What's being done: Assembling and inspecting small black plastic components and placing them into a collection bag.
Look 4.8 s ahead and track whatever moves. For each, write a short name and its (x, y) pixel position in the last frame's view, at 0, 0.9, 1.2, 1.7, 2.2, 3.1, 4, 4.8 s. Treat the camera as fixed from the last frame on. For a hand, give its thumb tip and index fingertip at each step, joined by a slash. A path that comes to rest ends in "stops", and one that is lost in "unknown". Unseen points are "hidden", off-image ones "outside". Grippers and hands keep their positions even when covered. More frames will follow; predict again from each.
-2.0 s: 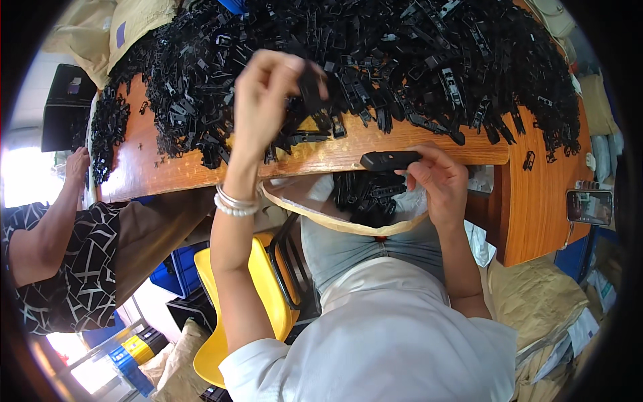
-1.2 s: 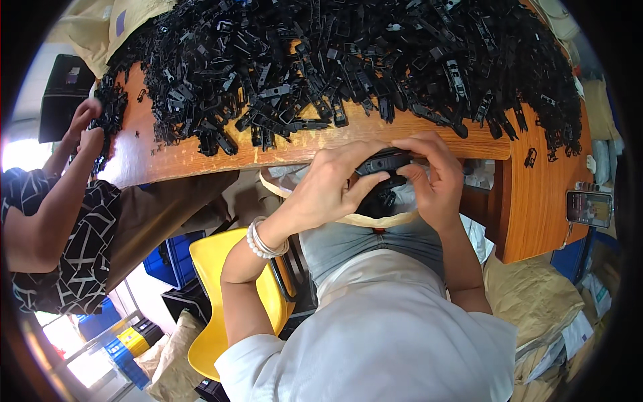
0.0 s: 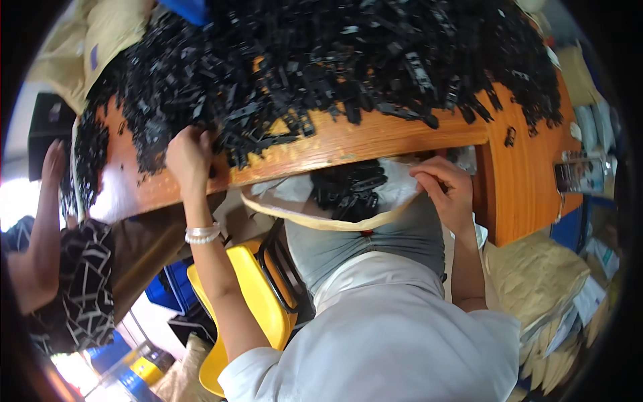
black plastic latch frame: hidden (371, 171) (370, 187) (399, 171) (346, 162) (346, 167) (352, 189) (349, 185)
small black plastic insert: hidden (400, 165) (378, 184) hidden hidden hidden hidden hidden
black plastic lever: hidden (282, 140) (282, 140) (283, 139) (313, 148) (324, 170) hidden hidden
long black plastic base plate: hidden hidden hidden hidden hidden hidden (327, 163) (342, 173)
left hand: (206, 132)/(198, 133) (357, 155)/(381, 151) (364, 163)/(387, 167) (287, 142)/(282, 133) (303, 153)/(301, 151) (338, 158)/(333, 154) (327, 183)/(336, 157) (351, 198)/(342, 161)
right hand: (423, 173)/(416, 170) (417, 162)/(416, 154) (385, 177)/(377, 166) (406, 181)/(402, 166) (365, 165)/(361, 159) (362, 171)/(357, 153) (364, 183)/(356, 168) (362, 180)/(356, 154)

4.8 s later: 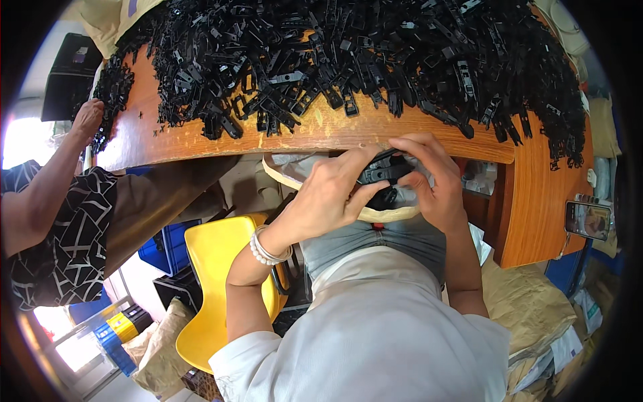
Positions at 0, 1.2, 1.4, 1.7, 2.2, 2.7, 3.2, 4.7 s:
black plastic latch frame: hidden hidden hidden hidden hidden (259, 87) (413, 158) (406, 170)
small black plastic insert: hidden hidden hidden hidden hidden hidden (501, 151) (415, 172)
left hand: (382, 187)/(381, 147) (249, 83)/(242, 82) (236, 84)/(229, 84) (221, 85)/(216, 85) (241, 83)/(236, 84) (254, 84)/(255, 78) (415, 176)/(421, 144) (403, 181)/(408, 156)
right hand: (399, 170)/(397, 144) (438, 175)/(432, 167) (513, 167)/(509, 163) (575, 126)/(581, 123) (553, 126)/(557, 125) (540, 145)/(546, 141) (503, 165)/(506, 151) (422, 184)/(419, 170)

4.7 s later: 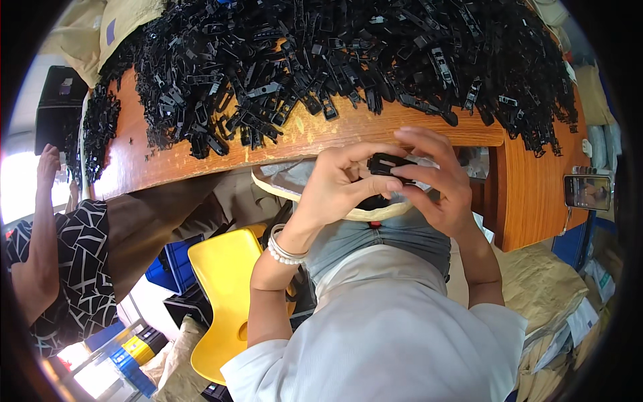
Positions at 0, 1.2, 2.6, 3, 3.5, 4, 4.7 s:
black plastic latch frame: (390, 167) (365, 156) (402, 159) (398, 155) (383, 137) (381, 153) (378, 156)
long black plastic base plate: hidden hidden hidden (281, 38) (361, 119) (376, 137) (373, 138)
left hand: (388, 178)/(391, 152) (378, 161)/(374, 159) (271, 31)/(268, 31) (268, 28)/(274, 27) (356, 131)/(371, 97) (371, 167)/(370, 128) (369, 168)/(367, 133)
right hand: (407, 179)/(401, 164) (385, 166)/(389, 153) (419, 165)/(416, 152) (417, 160)/(414, 145) (408, 147)/(406, 125) (401, 153)/(404, 116) (392, 164)/(393, 119)

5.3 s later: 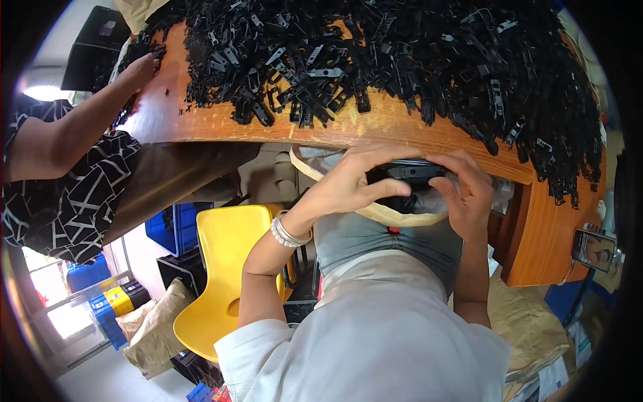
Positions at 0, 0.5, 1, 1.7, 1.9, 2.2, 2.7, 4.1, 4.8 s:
black plastic latch frame: hidden hidden hidden (434, 145) (437, 150) (448, 166) (484, 172) (435, 139) (421, 151)
left hand: (401, 187)/(411, 149) (278, 89)/(269, 94) (279, 69)/(276, 65) (431, 159)/(435, 132) (438, 167)/(444, 139) (448, 184)/(453, 154) (426, 125)/(426, 110) (408, 132)/(406, 136) (439, 159)/(434, 155)
right hand: (430, 179)/(434, 156) (427, 194)/(422, 180) (536, 173)/(538, 166) (557, 166)/(558, 165) (564, 172)/(566, 169) (470, 182)/(471, 171) (489, 183)/(488, 176) (454, 144)/(445, 142) (443, 164)/(445, 159)

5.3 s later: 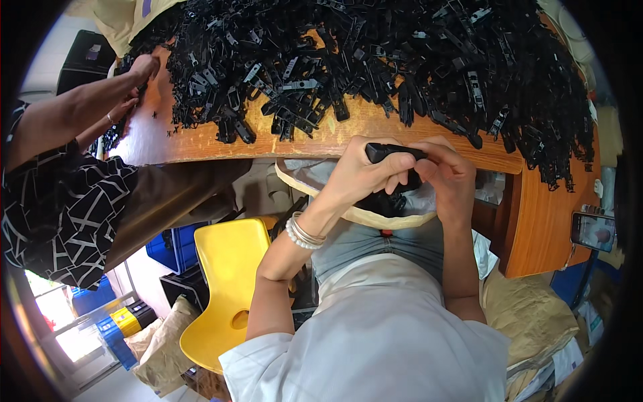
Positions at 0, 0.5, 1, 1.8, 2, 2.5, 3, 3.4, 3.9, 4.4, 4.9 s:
black plastic latch frame: (395, 154) (420, 150) (414, 143) (407, 153) (406, 161) (404, 172) hidden hidden hidden hidden hidden
long black plastic base plate: hidden hidden (321, 62) (388, 142) (400, 142) (400, 162) hidden hidden hidden hidden hidden
black plastic latch frame: hidden hidden hidden hidden hidden hidden hidden hidden hidden (338, 110) (412, 158)
left hand: (408, 158)/(410, 165) (311, 52)/(316, 48) (313, 44)/(326, 43) (375, 159)/(392, 120) (380, 173)/(400, 124) (401, 188)/(404, 157) (289, 125)/(290, 120) (258, 92)/(252, 90) (240, 84)/(235, 85) (347, 126)/(345, 90) (409, 174)/(415, 142)
right hand: (416, 164)/(415, 142) (440, 157)/(435, 141) (435, 149)/(429, 132) (428, 157)/(424, 137) (421, 166)/(424, 144) (421, 173)/(421, 148) (417, 183)/(414, 169) (449, 174)/(440, 172) (463, 170)/(459, 163) (544, 143)/(547, 137) (489, 153)/(491, 141)

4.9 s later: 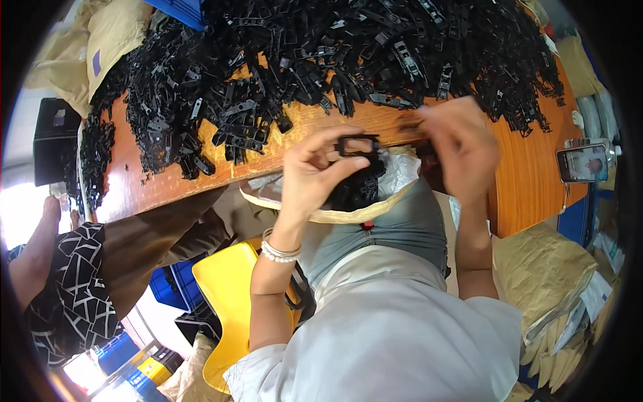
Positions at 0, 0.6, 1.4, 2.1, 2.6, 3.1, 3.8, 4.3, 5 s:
black plastic latch frame: (358, 146) (372, 152) (343, 138) (340, 149) (342, 154) (379, 136) (349, 151) (345, 165) hidden
black plastic lever: hidden hidden (311, 130) (332, 143) hidden hidden hidden hidden hidden
long black plastic base plate: hidden hidden hidden hidden hidden hidden (327, 138) (340, 154) hidden
left hand: (359, 163)/(357, 129) (334, 148)/(334, 136) (291, 138)/(292, 137) (320, 139)/(332, 161) (350, 163)/(346, 162) (230, 52)/(229, 49) (310, 163)/(314, 121) (341, 179)/(331, 149) (194, 115)/(193, 110)
right hand: (439, 116)/(436, 103) (383, 164)/(381, 146) (359, 141)/(357, 136) (354, 152)/(359, 150) (363, 154)/(355, 134) (397, 137)/(391, 125) (372, 149)/(364, 128) (366, 161)/(357, 133) (382, 166)/(368, 159)

